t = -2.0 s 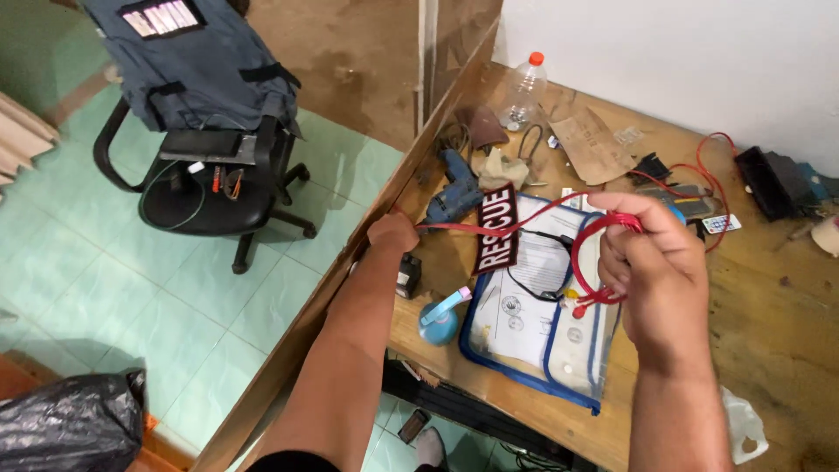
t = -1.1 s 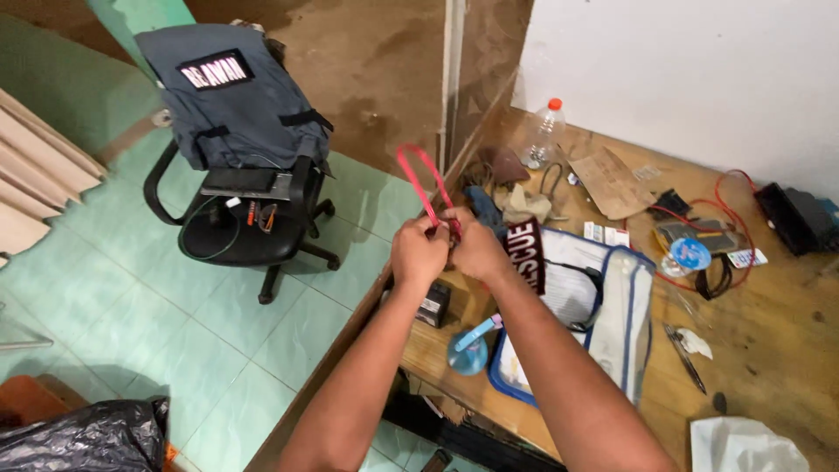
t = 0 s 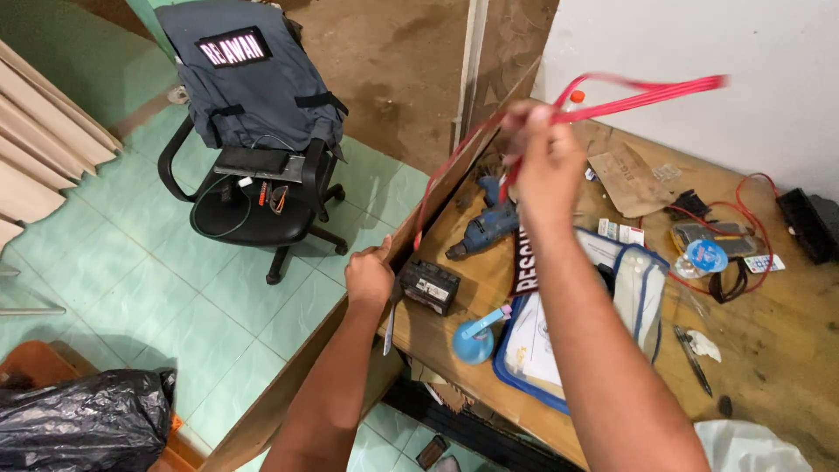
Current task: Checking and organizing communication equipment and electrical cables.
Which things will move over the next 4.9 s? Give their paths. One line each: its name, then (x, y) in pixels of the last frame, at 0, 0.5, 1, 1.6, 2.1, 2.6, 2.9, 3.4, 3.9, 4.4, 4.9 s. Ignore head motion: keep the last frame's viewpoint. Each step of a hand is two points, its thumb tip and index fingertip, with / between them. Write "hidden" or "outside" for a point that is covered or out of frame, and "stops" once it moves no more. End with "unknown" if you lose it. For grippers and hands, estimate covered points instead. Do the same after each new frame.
red RCA cable: (577, 113) (775, 85) outside outside outside outside outside outside outside outside outside
left hand: (380, 260)/(390, 237) (386, 253)/(386, 232) (740, 223)/(716, 173) (791, 122)/(783, 150) (827, 110)/(815, 140) outside/(829, 195) outside (835, 255)/(833, 266) outside/(825, 273) (785, 205)/(794, 233) (795, 265)/(804, 203)
right hand: (540, 111)/(514, 115) outside/(802, 21) outside outside outside outside outside outside outside outside outside

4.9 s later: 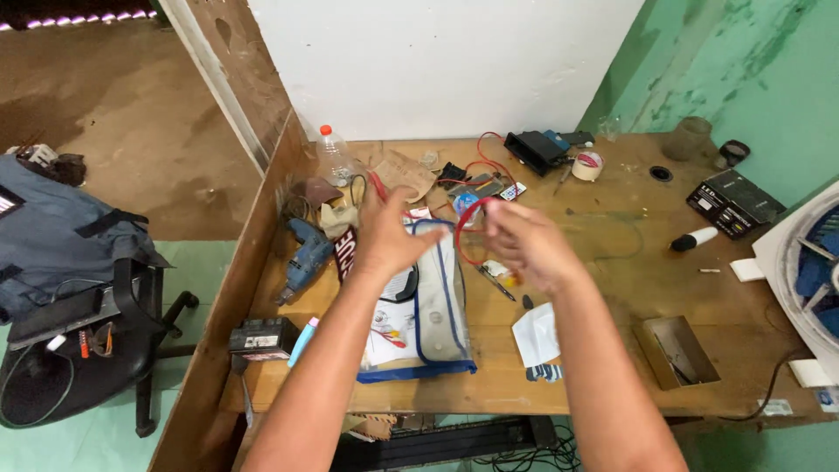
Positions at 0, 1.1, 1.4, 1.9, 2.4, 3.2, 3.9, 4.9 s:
red RCA cable: (461, 229) (479, 226) (503, 235) (482, 242) (446, 231) (575, 185) (462, 187) (455, 195)
left hand: (438, 228)/(410, 190) (468, 224)/(456, 219) (470, 250)/(448, 266) (454, 236)/(460, 241) (405, 199)/(409, 197) (408, 223)/(399, 208) (462, 173)/(463, 147) (447, 237)/(435, 244)
right hand: (499, 202)/(502, 233) (494, 198)/(485, 194) (539, 166)/(533, 155) (539, 181)/(523, 169) (473, 261)/(482, 281) outside/(837, 140) (474, 129)/(448, 139) (454, 225)/(454, 218)

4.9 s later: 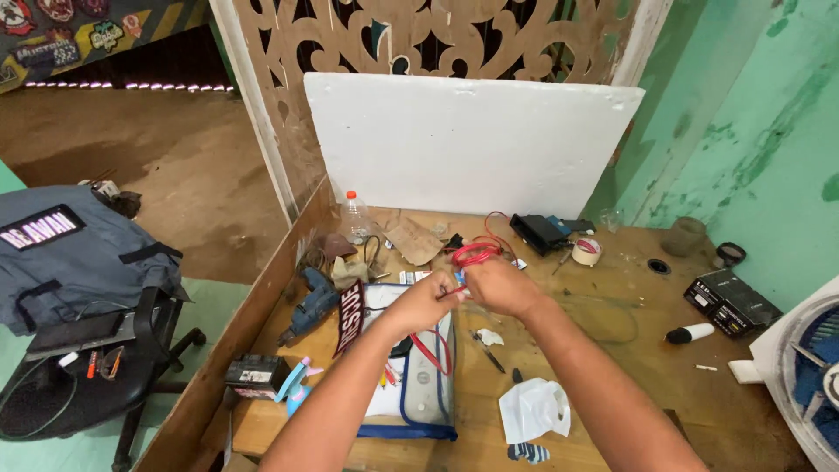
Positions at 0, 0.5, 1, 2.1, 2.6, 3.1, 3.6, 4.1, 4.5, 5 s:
red RCA cable: (472, 256) (463, 267) (452, 251) (462, 274) (464, 279) (463, 278) (451, 262) (451, 249) (433, 273) (420, 273)
left hand: (460, 294)/(449, 299) (448, 270)/(456, 284) (433, 255)/(430, 250) (455, 288)/(443, 245) (439, 261)/(440, 248) (452, 265)/(459, 250) (456, 264)/(456, 236) (457, 254)/(465, 252) (430, 242)/(438, 253) (393, 221)/(400, 233)
right hand: (469, 284)/(470, 278) (466, 290)/(473, 278) (485, 271)/(499, 305) (480, 267)/(501, 291) (471, 290)/(464, 308) (465, 284)/(453, 275) (456, 284)/(449, 285) (445, 283)/(448, 264) (439, 299)/(441, 283) (443, 298)/(433, 295)

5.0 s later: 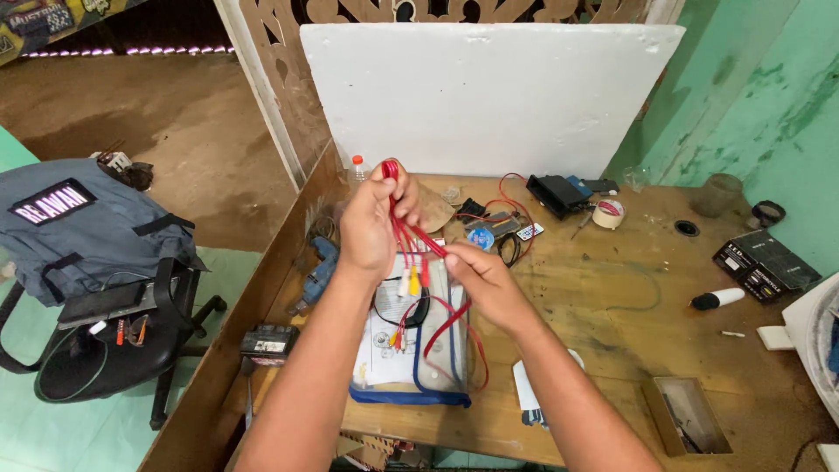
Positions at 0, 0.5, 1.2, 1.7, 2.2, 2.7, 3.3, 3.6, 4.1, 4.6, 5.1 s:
red RCA cable: (419, 236) (441, 257) (449, 247) (450, 237) (449, 239) (431, 239) (475, 257) (440, 256) (439, 250) (409, 262) (427, 263)
left hand: (387, 180)/(396, 194) (423, 226)/(418, 231) (447, 258)/(436, 236) (446, 243)/(442, 252) (447, 249)/(448, 255) (420, 218)/(427, 222) (420, 240)/(419, 283) (426, 236)/(440, 264) (400, 235)/(415, 265) (385, 223)/(397, 202) (421, 260)/(425, 264)
right hand: (446, 261)/(435, 258) (453, 263)/(455, 251) (456, 252)/(442, 222) (468, 237)/(463, 227) (471, 239)/(464, 226) (473, 221)/(465, 211) (537, 197)/(529, 194) (445, 263)/(442, 237) (465, 258)/(459, 261) (434, 285)/(431, 266) (436, 261)/(444, 250)

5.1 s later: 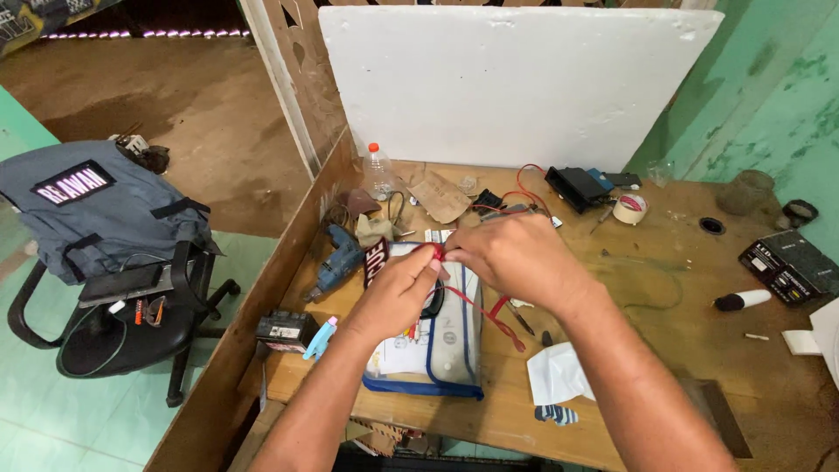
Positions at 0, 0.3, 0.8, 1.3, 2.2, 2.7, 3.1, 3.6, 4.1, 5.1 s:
red RCA cable: (442, 262) (458, 283) (463, 281) (454, 276) (433, 264) (418, 251) (450, 252) (454, 276) (439, 270) (427, 243)
left hand: (435, 259)/(439, 264) (454, 291)/(466, 302) (451, 291)/(475, 293) (439, 282)/(450, 303) (412, 237)/(437, 247) (402, 233)/(423, 223) (445, 253)/(440, 256) (445, 281)/(436, 288) (405, 261)/(398, 296) (421, 227)/(445, 232)
right hand: (451, 260)/(459, 249) (469, 280)/(473, 284) (469, 275)/(474, 282) (462, 258)/(452, 263) (459, 277)/(457, 271) (462, 271)/(467, 279) (468, 266)/(470, 241) (477, 265)/(470, 258) (473, 249)/(462, 259) (454, 266)/(455, 269)

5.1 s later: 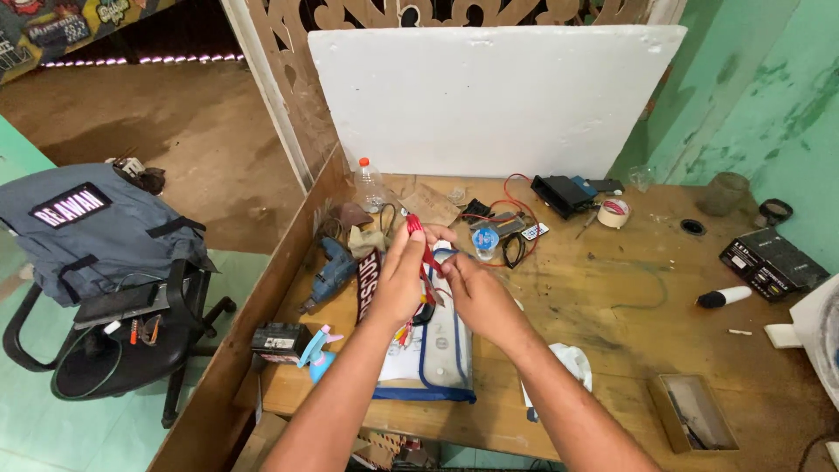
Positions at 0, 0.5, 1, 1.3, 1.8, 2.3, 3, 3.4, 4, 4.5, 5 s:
red RCA cable: (421, 246) (416, 242) (438, 274) (432, 270) (415, 253) (407, 252) (433, 266) (437, 277) (438, 274) (441, 271) (446, 261)
left hand: (415, 231)/(439, 235) (431, 254)/(423, 259) (429, 279)/(415, 299) (405, 257)/(401, 293) (382, 239)/(392, 268) (393, 236)/(410, 250) (442, 288)/(435, 284) (419, 279)/(421, 308) (400, 244)/(404, 289) (409, 235)/(424, 248) (401, 235)/(427, 258)
right hand: (448, 269)/(449, 272) (447, 265)/(453, 259) (448, 268)/(455, 274) (448, 244)/(456, 265) (444, 257)/(429, 260) (431, 299)/(431, 285) (456, 284)/(462, 276) (459, 273)/(445, 259) (456, 283)/(459, 248) (453, 282)/(460, 245) (441, 282)/(466, 235)

